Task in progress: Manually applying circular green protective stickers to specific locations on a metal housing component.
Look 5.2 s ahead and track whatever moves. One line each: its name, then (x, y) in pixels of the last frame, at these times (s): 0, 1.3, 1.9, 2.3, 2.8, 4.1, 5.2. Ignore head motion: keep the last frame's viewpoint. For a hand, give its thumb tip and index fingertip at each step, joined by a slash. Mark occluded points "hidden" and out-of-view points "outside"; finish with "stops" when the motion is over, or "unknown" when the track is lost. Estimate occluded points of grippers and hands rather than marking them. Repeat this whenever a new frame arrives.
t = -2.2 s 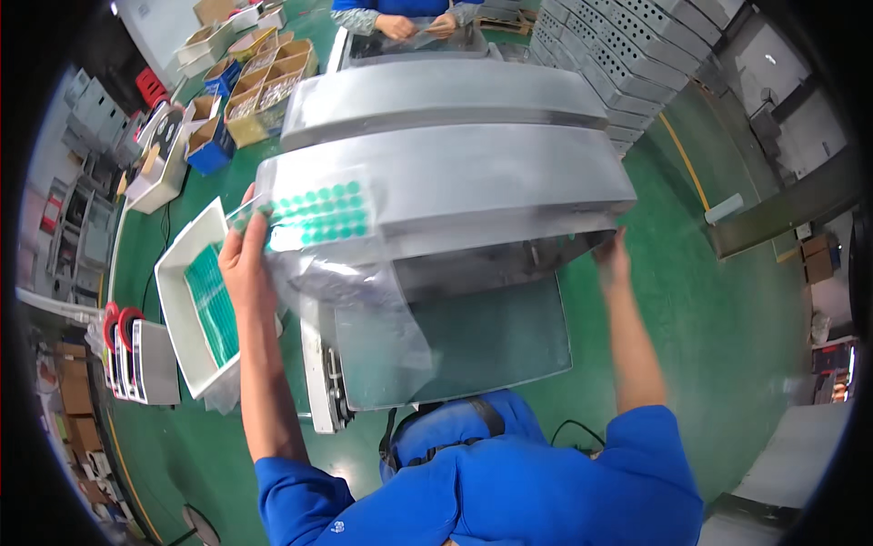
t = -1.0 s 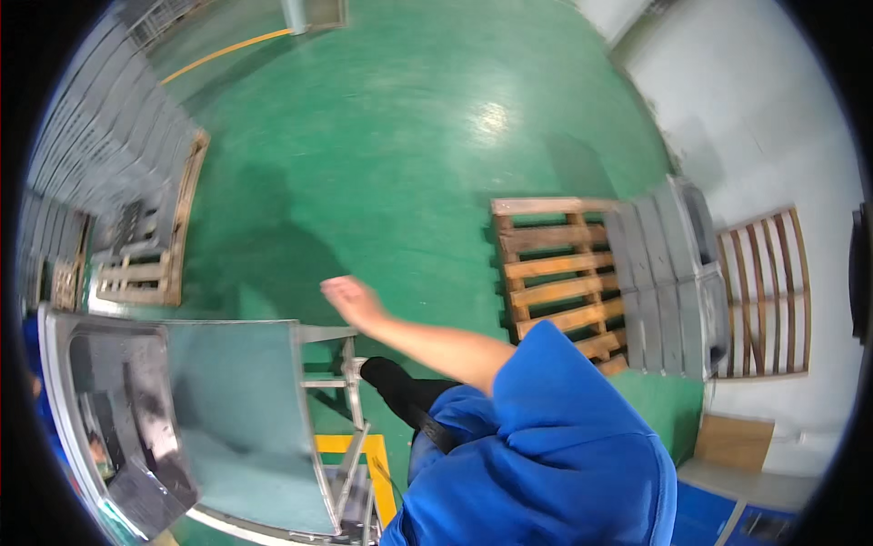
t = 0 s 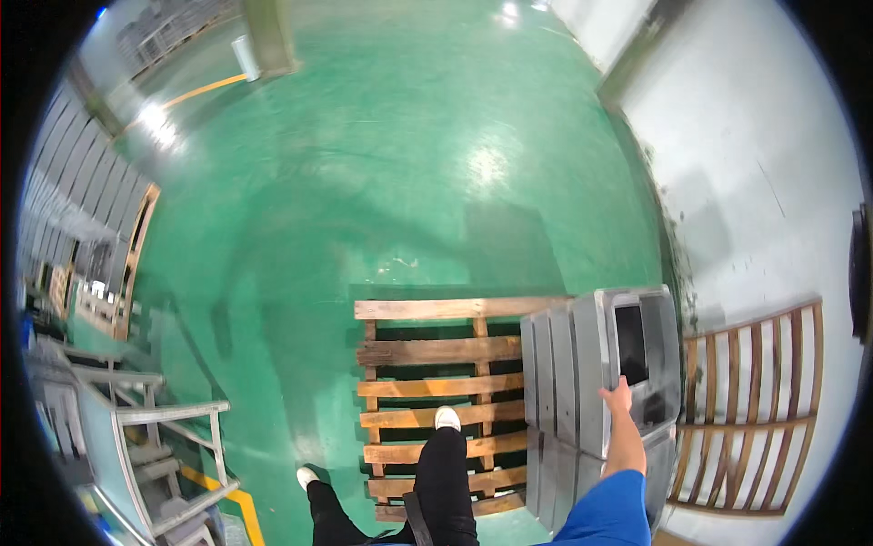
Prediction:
gray metal housing: (630, 362) (114, 486) (116, 479) stops
round green sticker: hidden hidden hidden hidden (97, 494) (106, 468) (100, 471)
right hand: (596, 392)/(618, 378) (127, 507)/(117, 499) unknown

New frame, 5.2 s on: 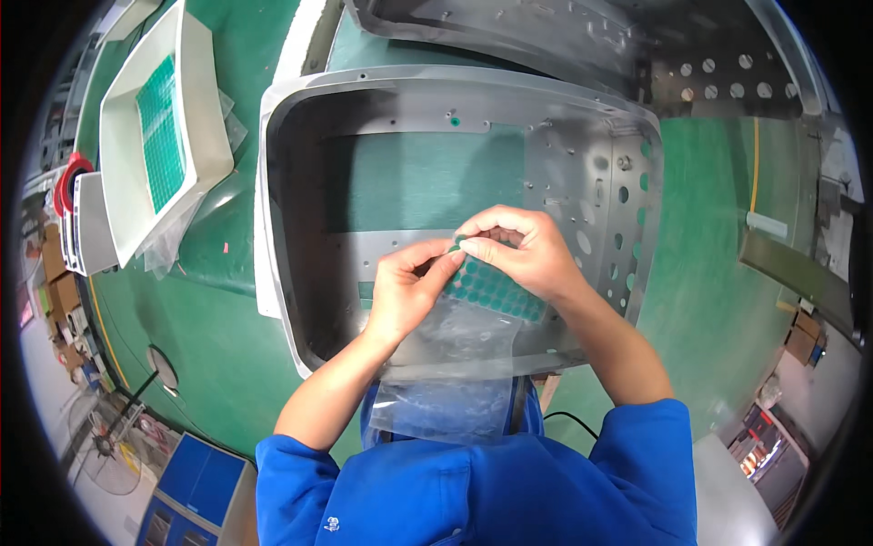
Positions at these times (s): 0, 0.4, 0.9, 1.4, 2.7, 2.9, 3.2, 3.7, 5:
clear sheet of green dot stickers: (461, 334) (459, 344) (460, 340) (463, 337) (437, 390) (416, 430) (398, 451) (400, 428) (405, 386)
round green sticker: hidden (472, 260) (529, 188) (541, 184) stops
left hand: (461, 256)/(463, 244) (470, 269)/(471, 262) (464, 261)/(461, 262) (463, 257)/(460, 258) (398, 331)/(383, 316) (382, 392)/(365, 372) (363, 422)/(355, 408) (370, 413)/(356, 412) (370, 372)/(363, 369)
right hand: (470, 245)/(464, 235) (484, 259)/(486, 254) (532, 200)/(533, 197) (548, 187)/(548, 185) (481, 323)/(475, 293) (446, 386)/(441, 362) (432, 405)/(427, 395) (446, 401)/(437, 388) (470, 253)/(471, 247)

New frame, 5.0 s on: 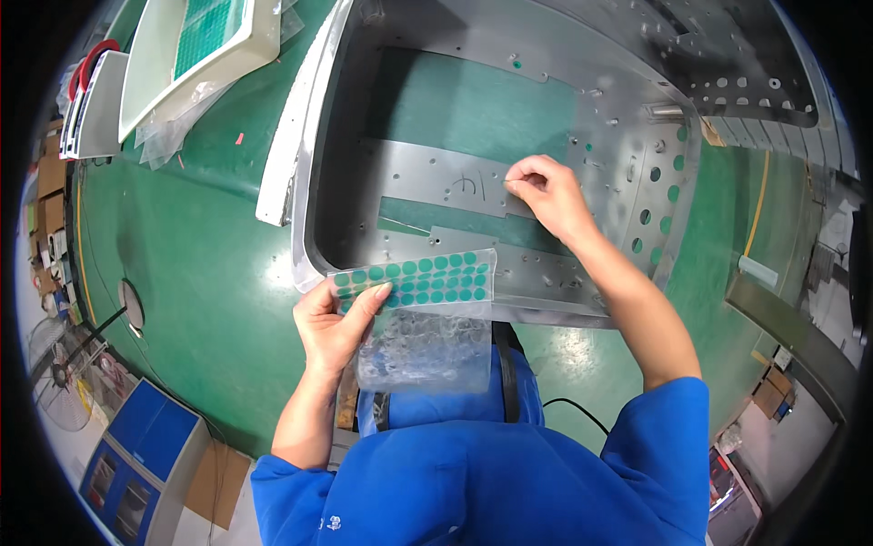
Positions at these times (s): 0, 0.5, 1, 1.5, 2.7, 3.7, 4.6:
clear sheet of green dot stickers: (420, 314) (421, 309) (422, 306) (420, 307) (440, 344) (444, 339) (424, 358)
left hand: (382, 290)/(374, 285) (382, 287)/(373, 281) (380, 286)/(372, 282) (376, 293)/(367, 288) (401, 316)/(393, 315) (405, 315)/(397, 311) (387, 335)/(383, 334)
right hand: (509, 188)/(511, 183) (500, 178)/(501, 175) (501, 177)/(503, 174) (502, 166)/(507, 152) (510, 204)/(511, 201) (509, 202)/(510, 200) (465, 319)/(457, 304)

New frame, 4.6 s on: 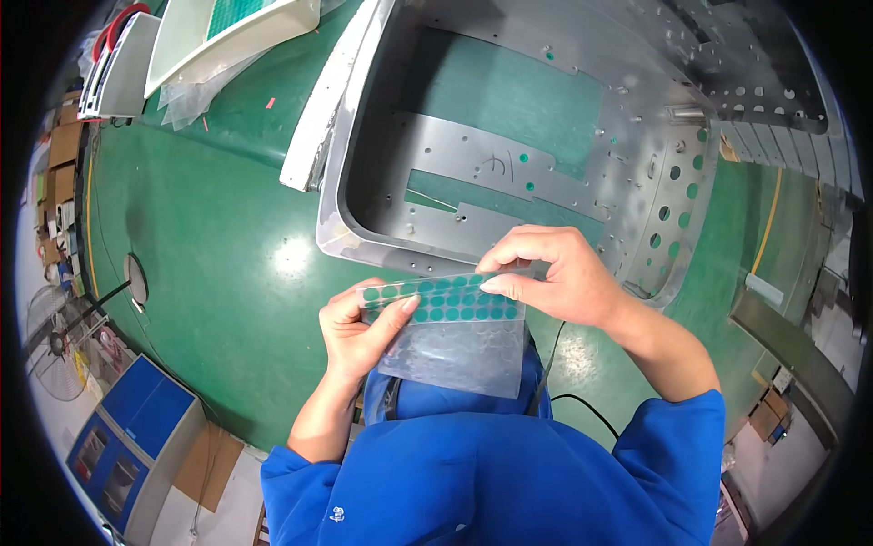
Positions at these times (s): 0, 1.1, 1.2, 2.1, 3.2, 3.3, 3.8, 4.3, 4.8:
clear sheet of green dot stickers: (450, 328) (419, 351) (419, 352) hidden (407, 318) (406, 303) (399, 261) (428, 264) (434, 266)
round green sticker: (482, 277) (462, 214) stops
round green sticker: hidden hidden hidden hidden hidden (428, 251) (421, 188) (429, 78) hidden
left hand: (412, 302)/(407, 301) (383, 333)/(378, 328) (383, 334)/(378, 330) unknown
right hand: (496, 287)/(489, 271) (478, 216)/(476, 214) (477, 216)/(476, 214) (472, 216)/(473, 213) (448, 268)/(444, 255) (444, 258)/(438, 250) (447, 198)/(436, 189) (437, 79)/(436, 75) (423, 73)/(415, 72)

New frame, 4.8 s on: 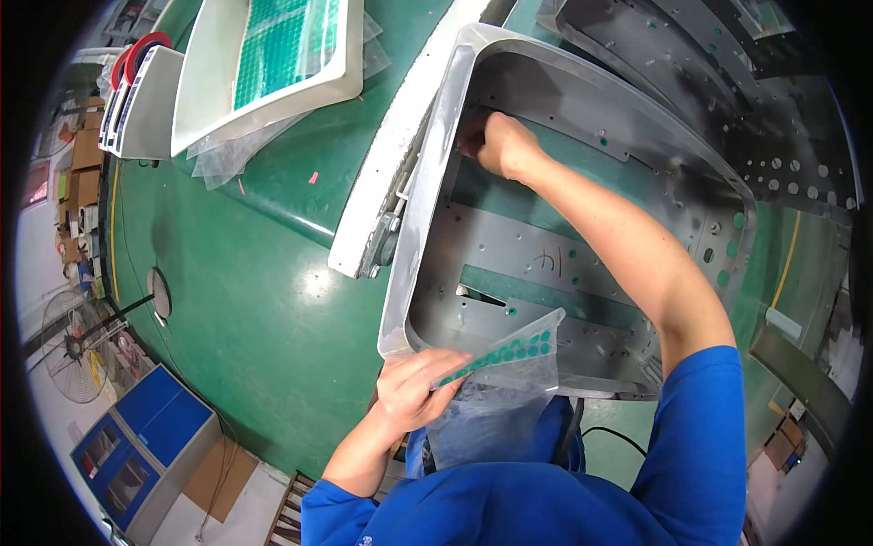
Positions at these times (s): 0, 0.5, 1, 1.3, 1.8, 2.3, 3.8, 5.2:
clear sheet of green dot stickers: (491, 382) (494, 378) (493, 378) (494, 378) (495, 378) (496, 377) (498, 369) (504, 360)
right hand: (473, 151)/(464, 147) (468, 148)/(464, 145) (464, 144)/(475, 146) (467, 147)/(474, 144) (473, 148)/(468, 142) (469, 149)/(465, 145) (471, 149)/(475, 145) (488, 184)/(485, 171)

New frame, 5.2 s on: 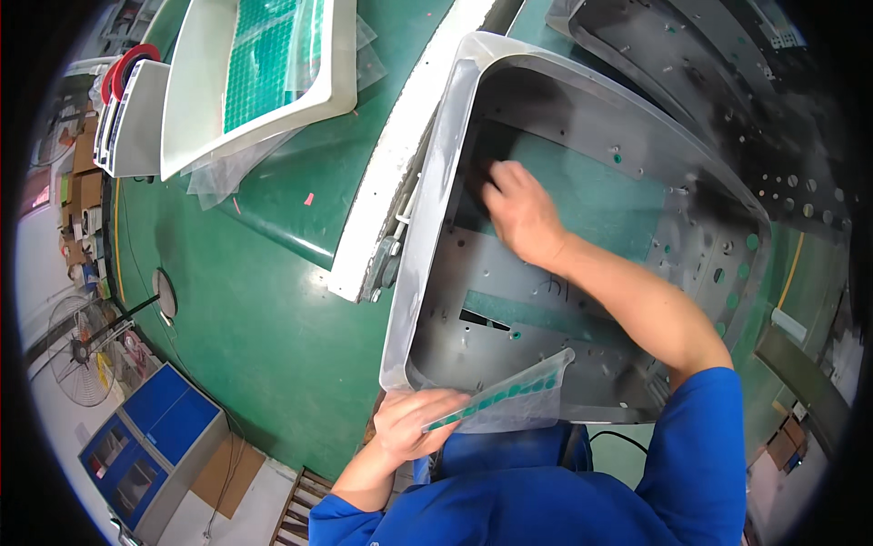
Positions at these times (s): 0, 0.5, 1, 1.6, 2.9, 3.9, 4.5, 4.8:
gray metal housing: (573, 243) (573, 243) (588, 253) (679, 214) (594, 254) stops
clear sheet of green dot stickers: (505, 396) (500, 389) (412, 407) (357, 259) (658, 361) (613, 286) (612, 302) (614, 303)
round green sticker: hidden hidden hidden hidden (704, 324) (653, 219) (650, 153) (648, 149)
left hand: (460, 406)/(455, 400) (450, 395)/(444, 394) (367, 397)/(363, 396) (279, 136)/(304, 102) (647, 332)/(643, 321) (603, 239)/(586, 251) (601, 258)/(585, 264) (600, 260)/(585, 263)
right hand: (493, 205)/(490, 191) (471, 226)/(471, 214) (571, 409)/(586, 390) (839, 367)/(837, 316) (711, 341)/(707, 319) (674, 235)/(676, 233) (662, 153)/(662, 154) (659, 149)/(661, 150)

